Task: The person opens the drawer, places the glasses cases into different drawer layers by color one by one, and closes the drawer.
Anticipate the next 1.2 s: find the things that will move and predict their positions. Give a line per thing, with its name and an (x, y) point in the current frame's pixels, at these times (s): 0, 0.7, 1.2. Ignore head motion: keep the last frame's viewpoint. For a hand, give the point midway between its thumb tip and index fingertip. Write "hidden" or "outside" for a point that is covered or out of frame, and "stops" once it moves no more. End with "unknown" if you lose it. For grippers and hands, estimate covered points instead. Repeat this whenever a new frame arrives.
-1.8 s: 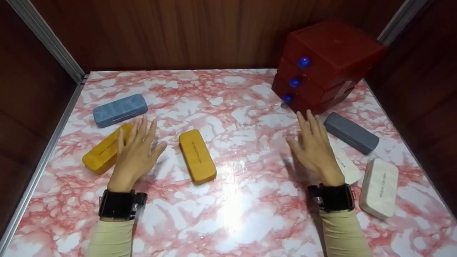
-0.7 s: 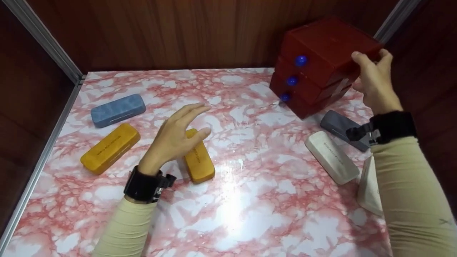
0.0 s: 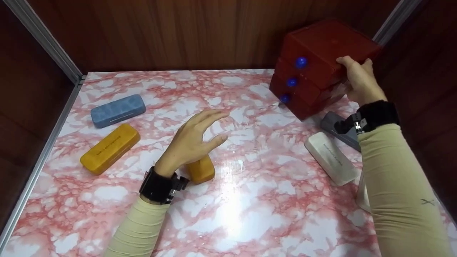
red plastic drawer cabinet: (323, 66) (317, 68) (307, 70)
red drawer with blue knob: (305, 63) (301, 65) (293, 69)
left hand: (232, 122) (219, 112) (214, 91)
right hand: (354, 55) (342, 56) (343, 56)

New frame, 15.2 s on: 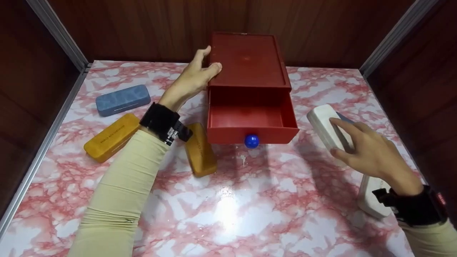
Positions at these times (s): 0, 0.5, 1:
white glasses case: (331, 133) (335, 117) (325, 100)
right hand: (335, 132) (339, 117) (330, 101)

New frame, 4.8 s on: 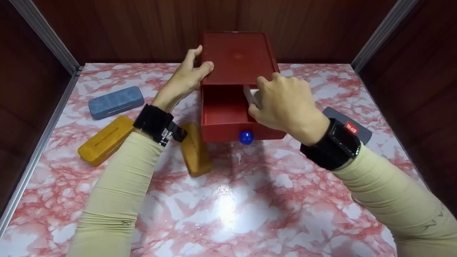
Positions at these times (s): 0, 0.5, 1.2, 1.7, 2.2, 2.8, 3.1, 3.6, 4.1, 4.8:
white glasses case: (252, 96) (252, 97) (253, 100) (257, 101) (264, 105) stops
white glasses case: (365, 186) (365, 186) (365, 186) (365, 186) (365, 186) (365, 186) (365, 186) (365, 186) (352, 177) (334, 166)
right hand: (265, 98) (262, 101) (263, 103) (266, 108) (284, 92) (340, 109) (362, 127) (372, 148) unknown

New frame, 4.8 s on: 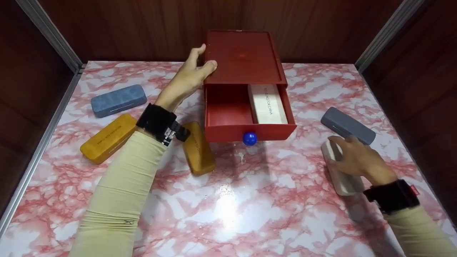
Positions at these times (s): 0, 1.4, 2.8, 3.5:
white glasses case: (342, 167) (313, 146) (315, 144) (326, 103)
right hand: (331, 146) (312, 133) (317, 142) (329, 109)

